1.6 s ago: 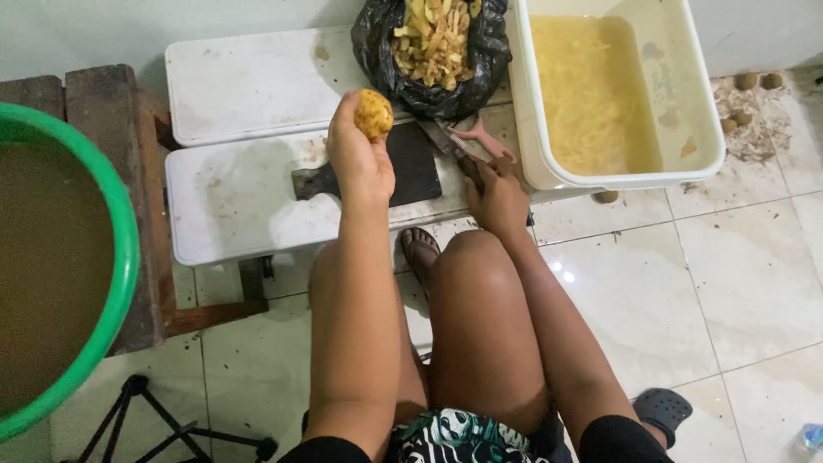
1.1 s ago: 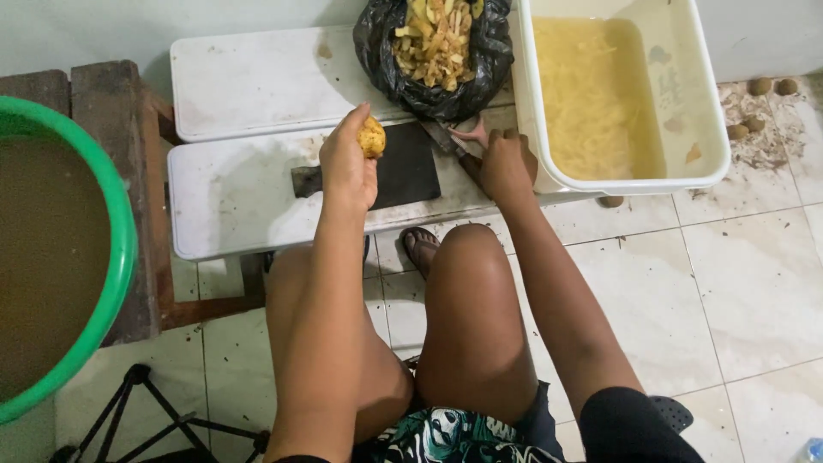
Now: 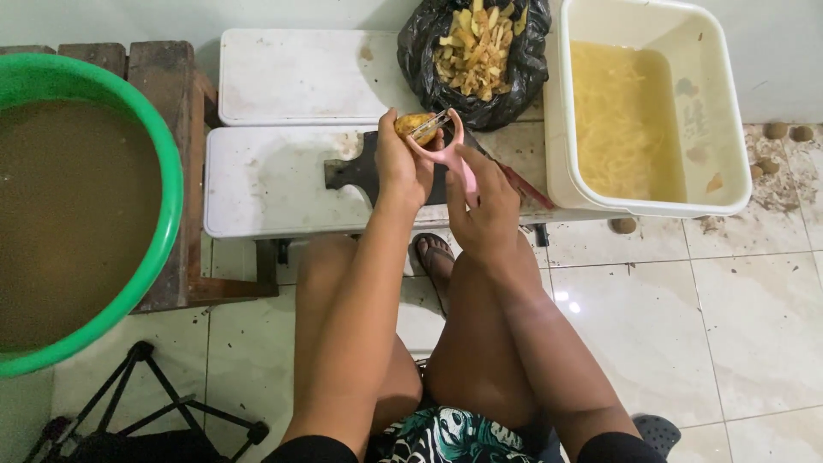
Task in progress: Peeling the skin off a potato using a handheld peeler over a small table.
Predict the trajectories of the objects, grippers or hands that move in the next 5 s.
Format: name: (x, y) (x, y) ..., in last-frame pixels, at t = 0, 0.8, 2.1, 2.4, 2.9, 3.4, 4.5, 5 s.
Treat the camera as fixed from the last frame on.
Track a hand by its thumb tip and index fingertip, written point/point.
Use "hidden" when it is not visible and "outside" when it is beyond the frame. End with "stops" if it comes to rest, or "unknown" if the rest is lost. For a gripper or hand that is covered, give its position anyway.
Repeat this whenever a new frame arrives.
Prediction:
yellow potato: (415, 127) (405, 119) (422, 124) (422, 121) (428, 118) (404, 113) (415, 105) (415, 108)
pink Y-shaped peeler: (449, 153) (472, 147) (447, 149) (441, 141) (445, 137) (438, 146) (437, 131) (437, 139)
left hand: (396, 109)/(419, 121) (386, 94)/(401, 100) (406, 111)/(419, 113) (408, 112)/(422, 114) (406, 99)/(410, 117) (365, 89)/(410, 89) (379, 83)/(420, 92) (378, 92)/(423, 89)
right hand: (453, 170)/(456, 147) (483, 167)/(485, 148) (453, 167)/(448, 155) (447, 160)/(443, 156) (454, 153)/(448, 149) (444, 166)/(447, 151) (444, 152)/(443, 134) (443, 160)/(442, 142)

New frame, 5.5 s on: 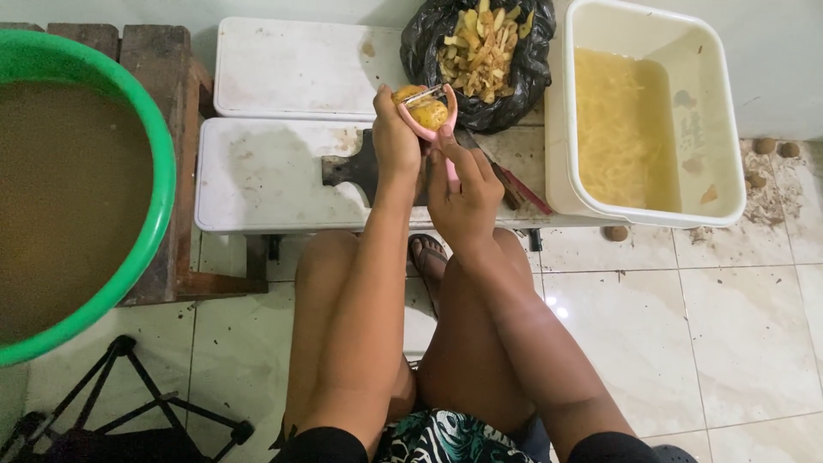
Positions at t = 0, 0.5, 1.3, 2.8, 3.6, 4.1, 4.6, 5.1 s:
yellow potato: (420, 108) (417, 107) (420, 106) (433, 108) (421, 107) (413, 118) (397, 106) (403, 105)
pink Y-shaped peeler: (437, 134) (435, 138) (435, 135) (441, 129) (442, 127) (474, 125) (459, 125) (431, 143)
left hand: (389, 76)/(426, 96) (381, 86)/(414, 86) (387, 86)/(435, 83) (408, 97)/(419, 101) (393, 96)/(395, 115) (400, 88)/(420, 109) (370, 80)/(407, 102) (377, 87)/(406, 111)
right hand: (440, 151)/(437, 144) (440, 162)/(440, 150) (438, 156)/(440, 150) (441, 139)/(441, 136) (446, 141)/(443, 127) (493, 133)/(486, 134) (469, 150)/(467, 138) (437, 166)/(438, 154)

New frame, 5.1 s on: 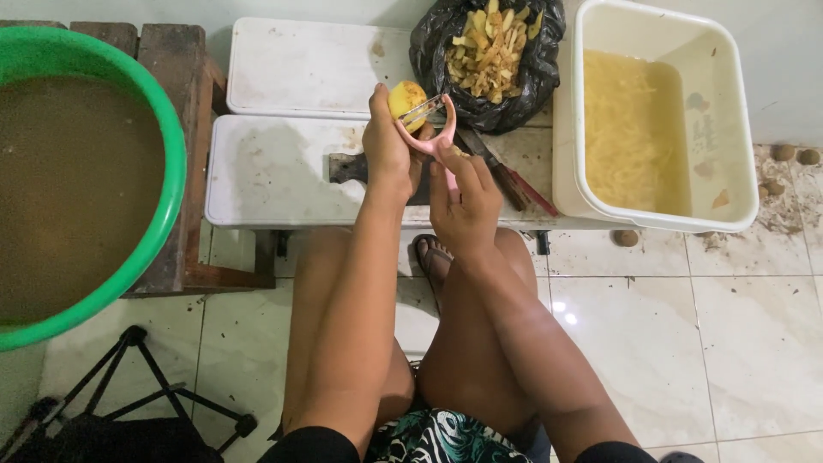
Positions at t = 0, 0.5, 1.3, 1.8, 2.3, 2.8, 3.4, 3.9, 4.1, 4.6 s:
yellow potato: (408, 105) (418, 103) (427, 106) (426, 105) (421, 106) (429, 119) (409, 109) (409, 106) (413, 103) (419, 103)
pink Y-shaped peeler: (435, 143) (443, 137) (448, 131) (443, 131) (435, 128) (438, 119) (450, 138) (431, 139) (434, 138) (444, 134)
left hand: (383, 88)/(411, 112) (390, 86)/(422, 88) (398, 95)/(419, 85) (396, 95)/(417, 102) (381, 89)/(415, 105) (404, 92)/(408, 119) (389, 87)/(415, 101) (393, 89)/(431, 104) (394, 88)/(430, 103) (389, 84)/(422, 100)
right hand: (439, 166)/(441, 154) (445, 158)/(446, 146) (449, 154)/(451, 135) (443, 151)/(445, 134) (436, 148)/(435, 137) (453, 138)/(443, 131) (454, 157)/(452, 140) (435, 158)/(432, 150) (437, 156)/(432, 147) (446, 155)/(445, 139)

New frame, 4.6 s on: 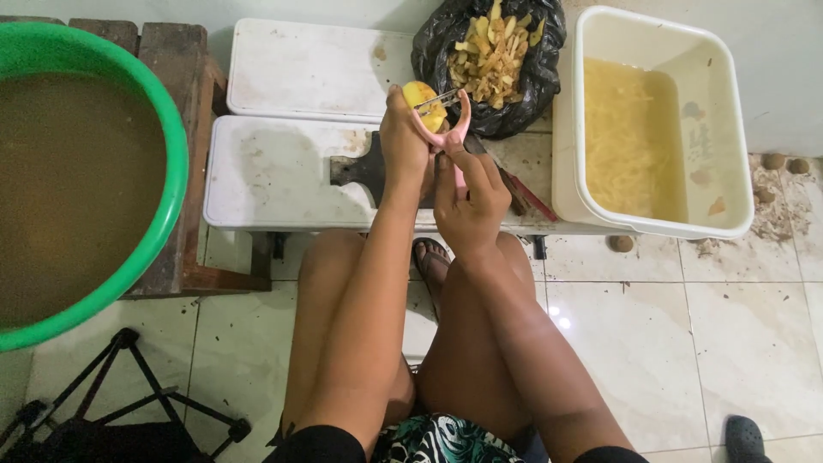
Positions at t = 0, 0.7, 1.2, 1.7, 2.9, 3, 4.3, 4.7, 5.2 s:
yellow potato: (423, 107) (440, 110) (435, 115) (431, 126) (420, 113) (423, 115) (429, 126) (421, 120) (406, 114)
pink Y-shaped peeler: (449, 138) (461, 130) (450, 134) (465, 119) (440, 141) (442, 140) (449, 126) (466, 116) (440, 147)
left hand: (393, 87)/(426, 104) (413, 87)/(434, 93) (408, 93)/(423, 102) (418, 91)/(429, 112) (412, 96)/(419, 92) (415, 99)/(415, 94) (412, 92)/(436, 103) (397, 86)/(438, 98) (390, 92)/(423, 100)
right hand: (450, 158)/(450, 143) (460, 150)/(460, 139) (449, 151)/(443, 144) (478, 134)/(468, 125) (440, 160)/(438, 157) (442, 159)/(439, 156) (456, 138)/(450, 128) (477, 140)/(471, 122) (444, 167)/(440, 157)

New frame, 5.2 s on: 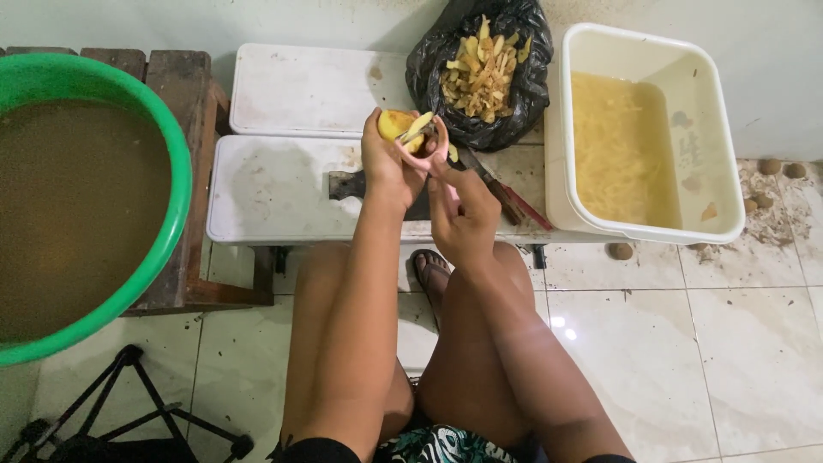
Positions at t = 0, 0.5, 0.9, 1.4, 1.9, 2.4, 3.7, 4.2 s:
yellow potato: (400, 129) (399, 125) (385, 124) (403, 125) (404, 122) (406, 122) (410, 130) (420, 134)
pink Y-shaped peeler: (431, 158) (440, 152) (481, 138) (429, 156) (427, 156) (428, 153) (423, 153) (431, 150)
left hand: (384, 108)/(416, 115) (378, 100)/(408, 110) (385, 92)/(391, 113) (386, 104)/(417, 112) (381, 92)/(412, 99) (381, 98)/(419, 99) (392, 109)/(421, 108) (445, 128)/(415, 107)
right hand: (435, 177)/(431, 168) (442, 172)/(439, 166) (489, 153)/(486, 138) (434, 175)/(430, 163) (433, 173)/(426, 166) (432, 170)/(424, 162) (427, 169)/(421, 160) (433, 171)/(429, 161)

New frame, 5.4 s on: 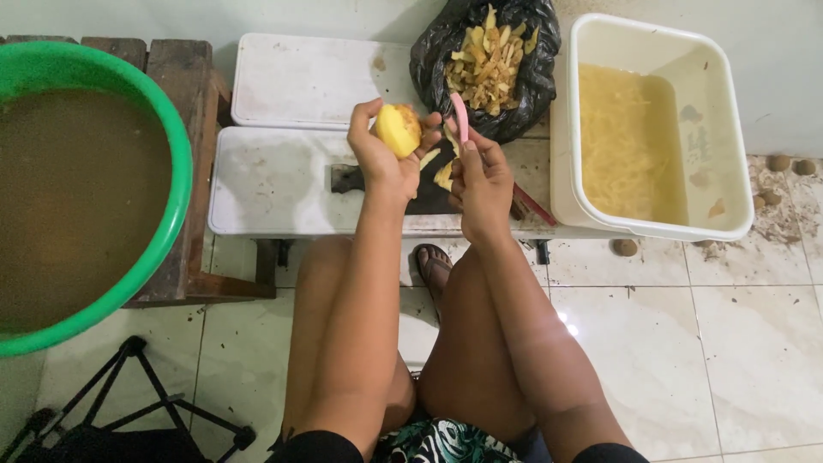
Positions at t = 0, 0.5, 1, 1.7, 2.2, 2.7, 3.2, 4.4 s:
yellow potato: (397, 130) (399, 120) (407, 122) (415, 117) (412, 116) (421, 116) (427, 122) (417, 124)
pink Y-shaped peeler: (460, 125) (430, 153) (434, 151) (443, 147) (437, 144) (436, 140) (438, 139) (429, 142)
left hand: (376, 99)/(406, 110) (375, 97)/(420, 96) (382, 100)/(425, 102) (387, 91)/(434, 94) (390, 88)/(435, 99) (399, 91)/(431, 96) (411, 106)/(427, 102) (396, 107)/(403, 123)
right hand: (472, 143)/(465, 133) (434, 172)/(431, 166) (438, 169)/(432, 158) (443, 167)/(438, 161) (438, 167)/(438, 150) (435, 158)/(432, 145) (441, 156)/(437, 144) (430, 159)/(423, 147)

